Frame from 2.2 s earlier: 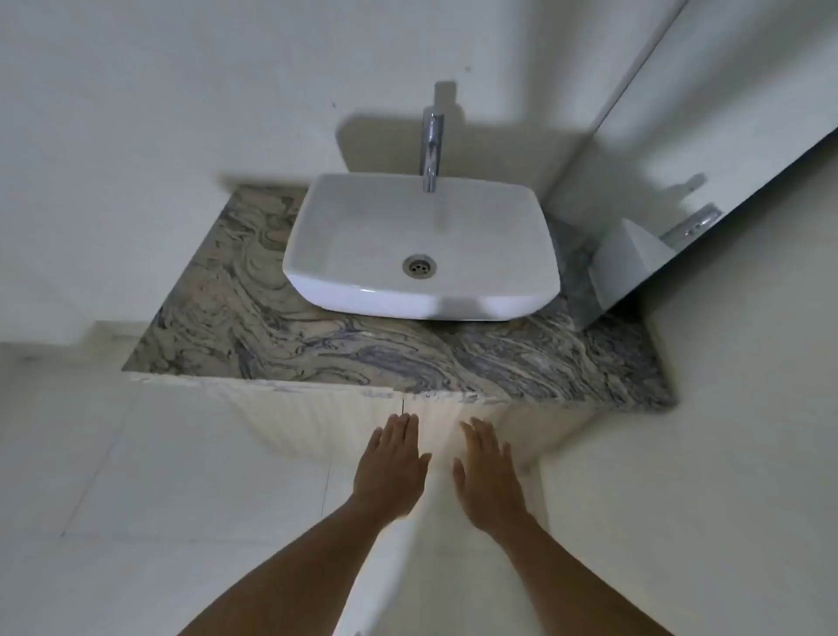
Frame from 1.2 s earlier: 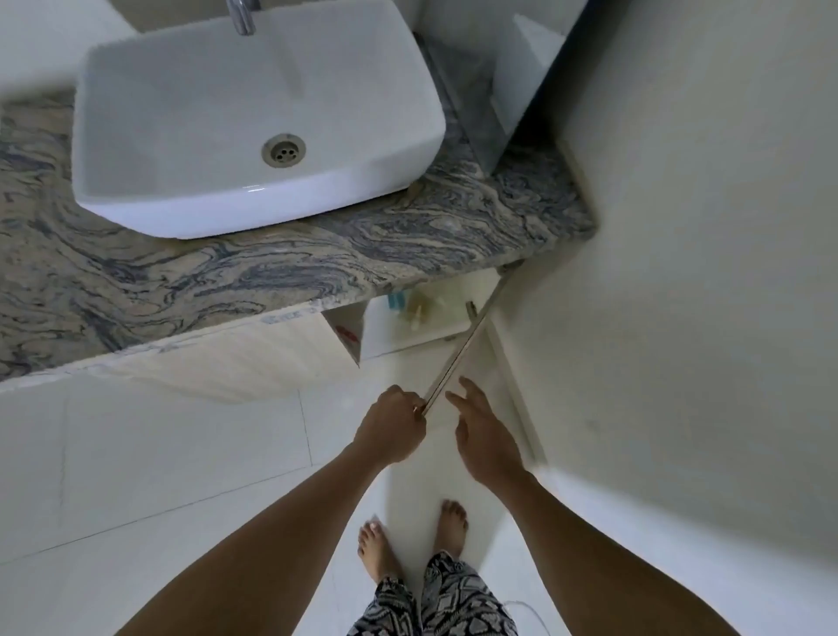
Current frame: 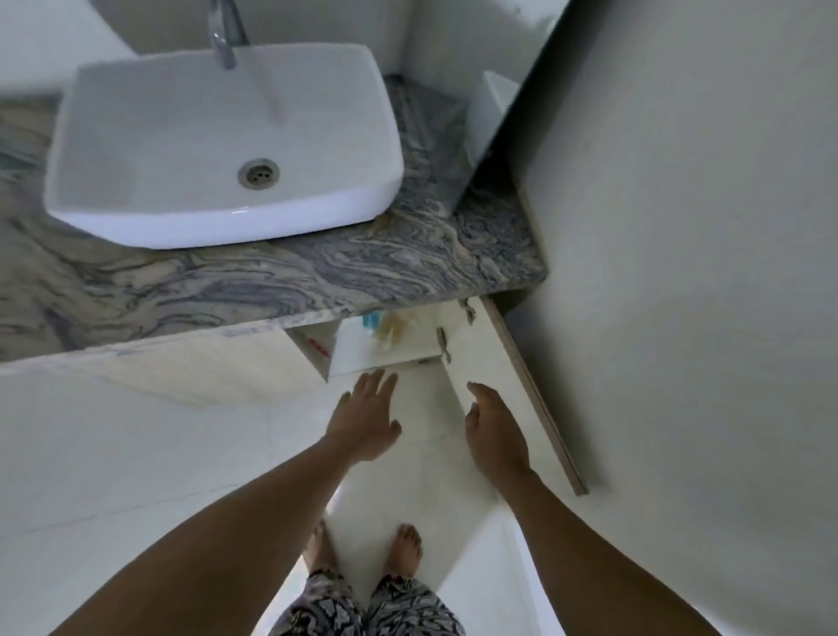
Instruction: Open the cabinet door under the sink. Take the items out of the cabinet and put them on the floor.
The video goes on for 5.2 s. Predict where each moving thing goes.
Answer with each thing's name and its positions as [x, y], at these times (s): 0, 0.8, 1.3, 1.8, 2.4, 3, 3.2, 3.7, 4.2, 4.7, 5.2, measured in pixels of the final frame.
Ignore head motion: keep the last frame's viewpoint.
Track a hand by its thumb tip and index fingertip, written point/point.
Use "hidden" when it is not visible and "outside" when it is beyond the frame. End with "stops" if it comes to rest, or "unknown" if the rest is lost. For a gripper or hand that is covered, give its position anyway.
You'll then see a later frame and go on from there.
left cabinet door, light wood: [196, 370] [225, 372] [202, 387] [177, 424] [120, 449] [91, 445] [76, 466] [212, 445] stops
yellow toothbrush: hidden hidden [292, 352] [292, 352] [292, 352] [292, 352] [292, 352] [292, 352] [292, 352] [296, 356] [302, 385]
red and white toothpaste tube: [318, 348] [318, 348] [318, 348] [318, 348] [318, 348] [318, 348] [318, 348] [318, 348] [318, 348] [311, 352] [322, 385]
left hand: [397, 420]/[392, 368] [196, 375]/[178, 340] [204, 419]/[200, 373] [171, 475]/[159, 455] [23, 614]/[30, 580] outside [15, 551]/outside [267, 427]/[249, 405] [332, 394]/[320, 381] [304, 349]/[297, 344] [301, 385]/[301, 376]
right hand: [475, 405]/[470, 382] [251, 366]/[258, 323] [250, 401]/[243, 388] [216, 464]/[198, 474] [66, 515]/[26, 503] [20, 531]/outside [105, 488]/[76, 452] [334, 412]/[334, 374] [366, 381]/[367, 358] [318, 350]/[319, 345] [329, 380]/[331, 374]

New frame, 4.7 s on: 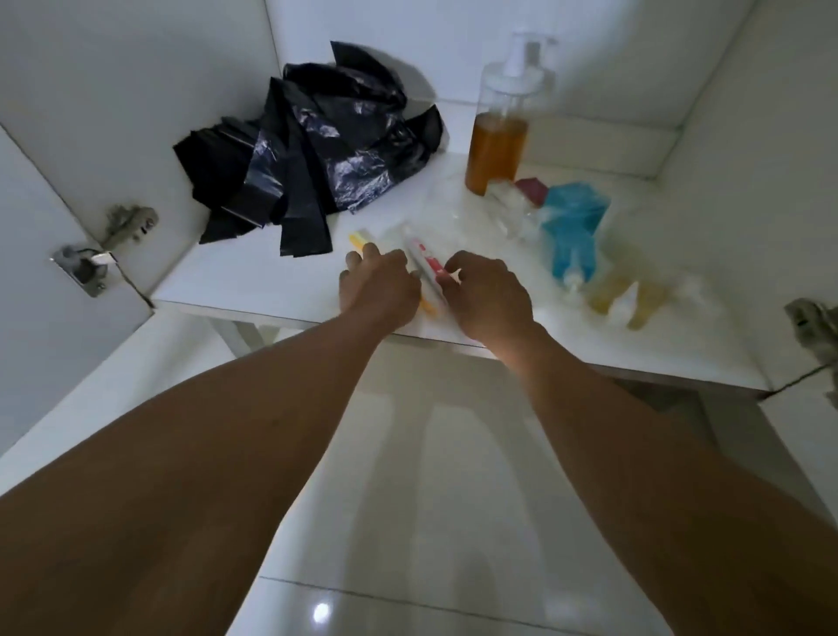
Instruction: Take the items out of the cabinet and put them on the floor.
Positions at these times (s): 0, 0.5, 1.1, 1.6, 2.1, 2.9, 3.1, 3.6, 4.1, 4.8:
yellow toothbrush: [390, 271] [385, 324] [387, 519] [393, 515] [395, 562] stops
red and white toothpaste tube: [431, 266] [443, 332] [424, 520] [424, 512] [460, 562] stops
clear plastic container: [465, 233] [465, 233] [465, 233] [465, 233] [465, 233] [463, 210] [494, 248] [536, 451] [497, 483] [497, 467]
left hand: [411, 269]/[398, 261] [378, 335]/[385, 314] [394, 521]/[381, 491] [394, 496]/[382, 476] [445, 294]/[435, 304] [452, 271]/[442, 264] [452, 300]/[453, 288] [487, 481]/[485, 465] [466, 487]/[461, 465] [588, 340]/[572, 294]
right hand: [446, 271]/[448, 269] [450, 349]/[460, 334] [411, 539]/[426, 519] [415, 514]/[434, 506] [492, 323]/[491, 314] [501, 300]/[499, 253] [547, 306]/[582, 274] [544, 509]/[580, 477] [533, 504]/[558, 474] [652, 359]/[672, 310]

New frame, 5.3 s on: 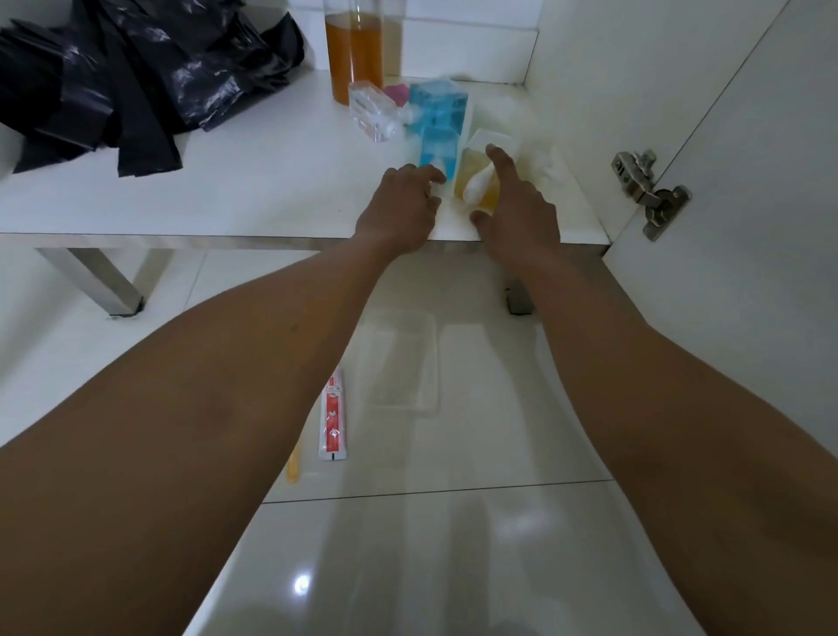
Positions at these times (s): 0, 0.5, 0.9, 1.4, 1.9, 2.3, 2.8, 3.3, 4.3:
slim blue pump bottle: [439, 157] [439, 201] [492, 254] [493, 359] [485, 367] stops
yellow soap pump bottle: [481, 186] [484, 212] [534, 294] [540, 363] [529, 373] stops
left hand: [434, 191]/[438, 173] [437, 204]/[439, 189] [507, 249]/[501, 239] [512, 333]/[495, 332] [513, 341]/[489, 312] [509, 254]/[490, 240] [452, 190]/[421, 151] [420, 136]/[400, 107] [439, 129]/[432, 105]
right hand: [477, 211]/[495, 146] [481, 242]/[501, 185] [514, 314]/[563, 272] [547, 366]/[566, 343] [555, 365]/[567, 346] [573, 260]/[568, 254] [502, 172]/[576, 153] [505, 156]/[563, 143] [501, 152]/[540, 144]

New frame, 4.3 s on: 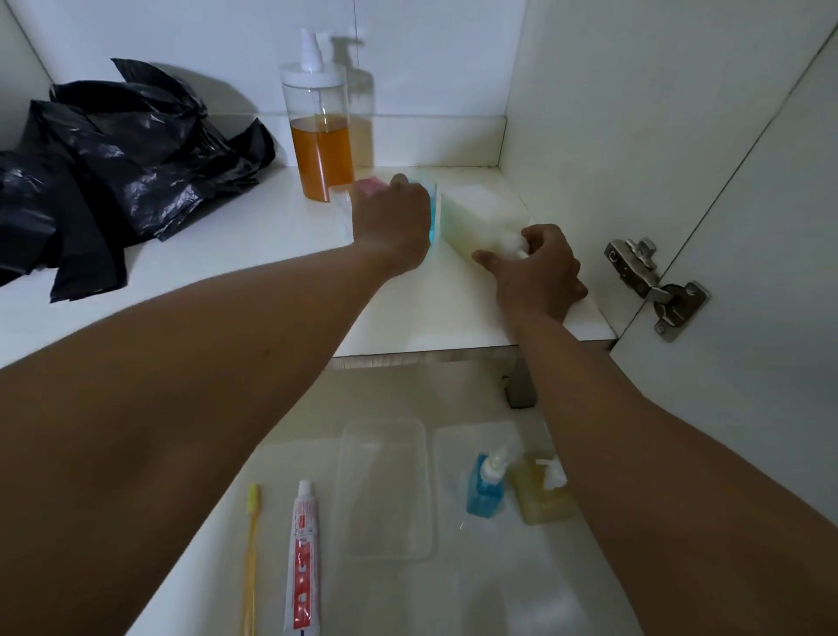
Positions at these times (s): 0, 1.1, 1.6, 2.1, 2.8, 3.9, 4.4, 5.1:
square blue pump bottle: [422, 210] [441, 410] [469, 416] [464, 443] [442, 470] [445, 460] stops
large whitish pump bottle: [484, 226] [557, 373] [553, 421] [534, 439] [522, 446] [515, 433] stops
small clear pump bottle: [343, 210] [343, 210] [343, 210] [343, 210] [343, 210] [343, 210] [333, 220] [283, 315]
pink and yellow sponge: [369, 186] [369, 186] [369, 186] [369, 186] [369, 186] [369, 186] [365, 197] [375, 298]
left hand: [411, 225]/[402, 201] [461, 386]/[438, 351] [470, 425]/[457, 407] [461, 437]/[447, 415] [467, 442]/[451, 412] [381, 253]/[366, 183] [363, 234]/[337, 195] [333, 306]/[287, 272]
right hand: [479, 246]/[521, 234] [534, 318]/[593, 263] [552, 417]/[585, 381] [529, 422]/[558, 401] [513, 419]/[534, 403] [390, 234]/[395, 189] [385, 217]/[385, 194] [390, 312]/[410, 285]

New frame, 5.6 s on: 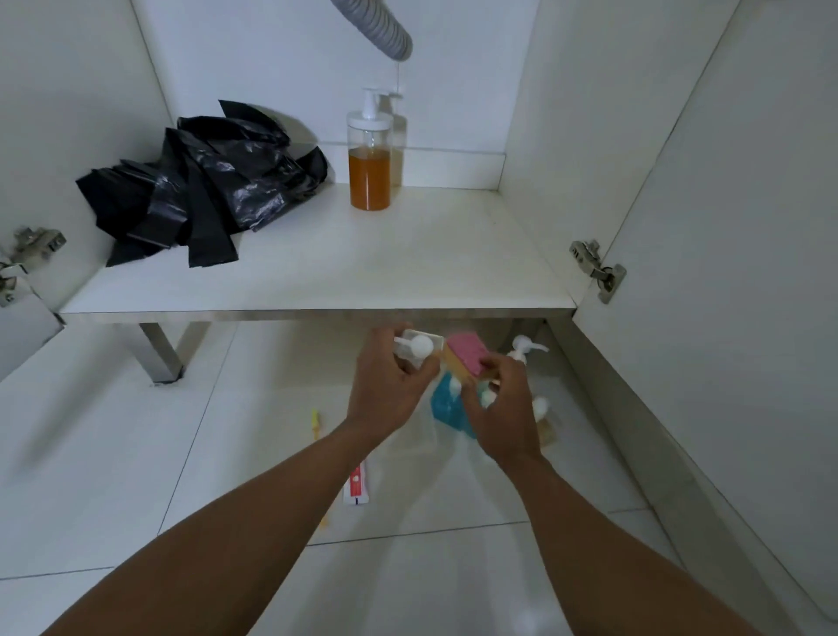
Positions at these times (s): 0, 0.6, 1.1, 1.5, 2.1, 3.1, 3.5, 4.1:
small clear pump bottle: [418, 348] [475, 460] [465, 474] [461, 468] stops
pink and yellow sponge: [467, 355] [512, 470] stops
tall orange soap dispenser: [369, 159] [369, 159] [369, 159] [369, 159] [369, 159] [362, 162] [352, 180] [214, 242]
left hand: [437, 355]/[410, 331] [495, 465]/[462, 448] [486, 464]/[443, 433] [418, 339]/[401, 340] [365, 241]/[339, 223] [371, 210]/[337, 186] [355, 229]/[329, 207] [251, 273]/[192, 250]
right hand: [462, 380]/[477, 362] [508, 492]/[525, 474] [515, 453]/[518, 451] [477, 341]/[476, 339] [376, 227]/[400, 215] [361, 202]/[383, 177] [352, 227]/[385, 190] [242, 300]/[259, 257]

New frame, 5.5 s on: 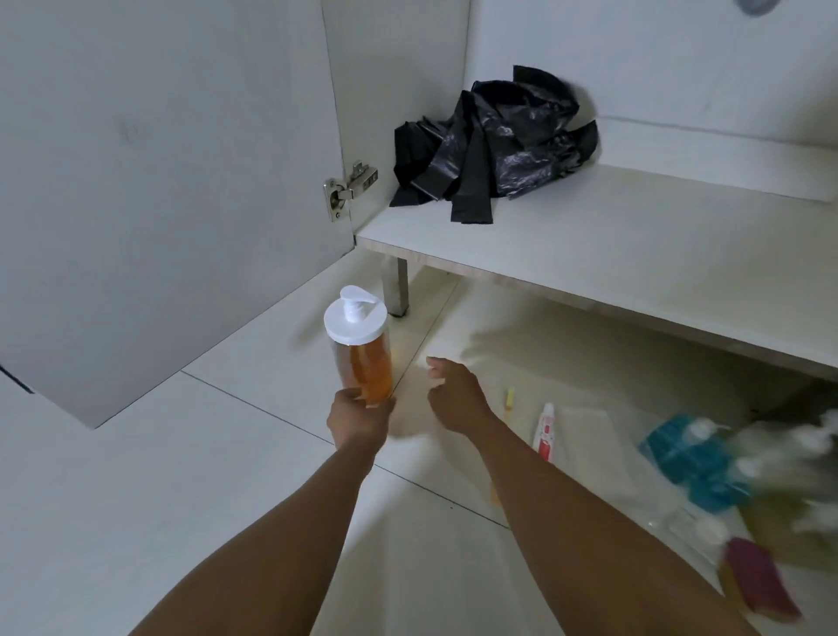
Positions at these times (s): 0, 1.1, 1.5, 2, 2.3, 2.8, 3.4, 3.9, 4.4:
yellow toothbrush: [507, 413] [496, 443] [567, 413] [575, 419] [554, 422] [561, 433] [544, 442] stops
red and white toothpaste tube: [543, 437] [518, 429] [620, 390] [600, 410] [560, 435] [560, 440] [553, 446] [550, 449] [546, 460]
left hand: [391, 395]/[358, 387] [503, 459]/[501, 455] [575, 433]/[570, 421] [582, 440]/[576, 429] [543, 425]/[542, 422] [549, 449]/[547, 430] [549, 455]/[532, 434] [553, 435]/[531, 431] [514, 419]/[520, 395]
right hand: [440, 393]/[430, 362] [534, 454]/[545, 431] [605, 418]/[639, 401] [582, 441]/[605, 405] [539, 460]/[572, 428] [540, 465]/[571, 435] [540, 459]/[568, 433] [561, 455]/[570, 439] [554, 459]/[577, 441]

